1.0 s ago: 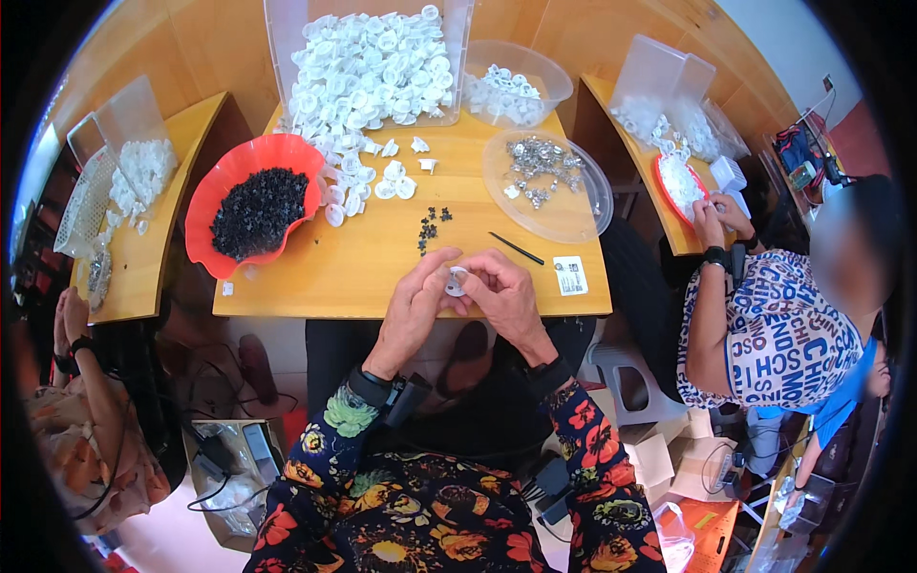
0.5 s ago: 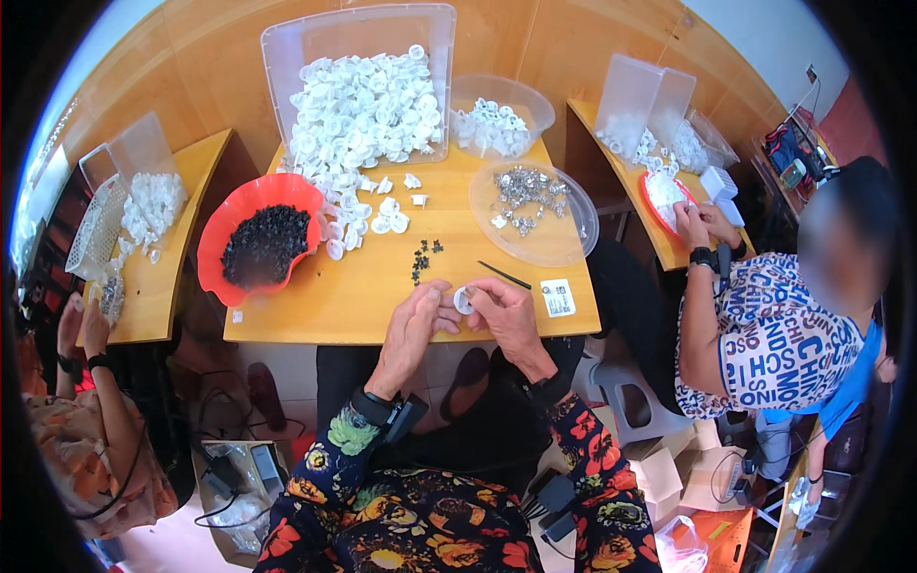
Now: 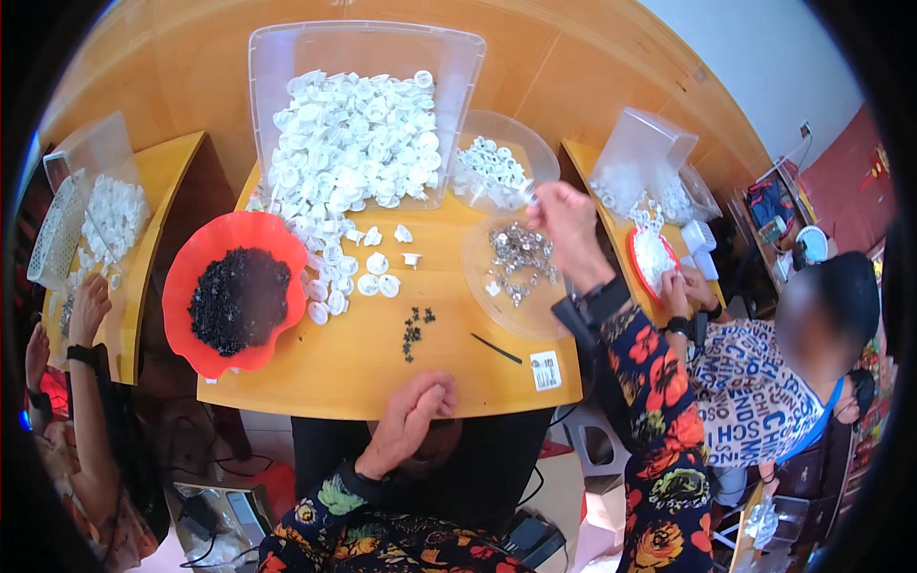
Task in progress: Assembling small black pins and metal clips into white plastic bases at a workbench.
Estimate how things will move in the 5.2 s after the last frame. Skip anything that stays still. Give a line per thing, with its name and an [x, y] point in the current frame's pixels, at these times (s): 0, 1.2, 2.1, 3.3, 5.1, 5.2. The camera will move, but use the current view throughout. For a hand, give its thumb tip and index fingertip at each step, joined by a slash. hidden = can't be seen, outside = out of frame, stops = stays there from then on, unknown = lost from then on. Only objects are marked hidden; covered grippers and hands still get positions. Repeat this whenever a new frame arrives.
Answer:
white plastic base: [411, 259] [433, 355] [453, 375] [456, 379] stops
left hand: [437, 389]/[450, 384] [419, 359]/[441, 350] [438, 372]/[454, 363] [436, 371]/[454, 367] [441, 378]/[453, 375] [440, 378]/[452, 375]
right hand: [537, 192]/[528, 195] [448, 376]/[445, 354] [462, 364]/[458, 353] [459, 369]/[455, 363] [528, 301]/[526, 292] [528, 302]/[526, 294]

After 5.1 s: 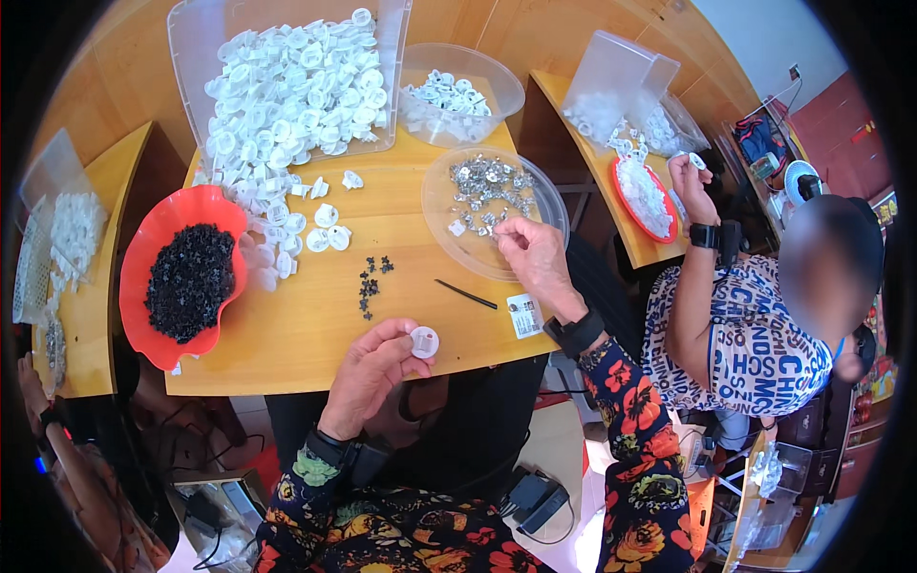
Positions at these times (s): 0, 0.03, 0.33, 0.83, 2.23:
white plastic base: [423, 342] [418, 341] [404, 324] [406, 327] [410, 334]
small metal clip: [487, 235] [487, 235] [435, 287] hidden [411, 334]
left hand: [404, 337]/[418, 332] [403, 337]/[417, 332] [387, 324]/[401, 316] [389, 325]/[403, 317] [386, 322]/[412, 322]
right hand: [498, 239]/[495, 230] [497, 240]/[495, 232] [455, 297]/[454, 290] [429, 340]/[424, 332] [421, 333]/[427, 328]

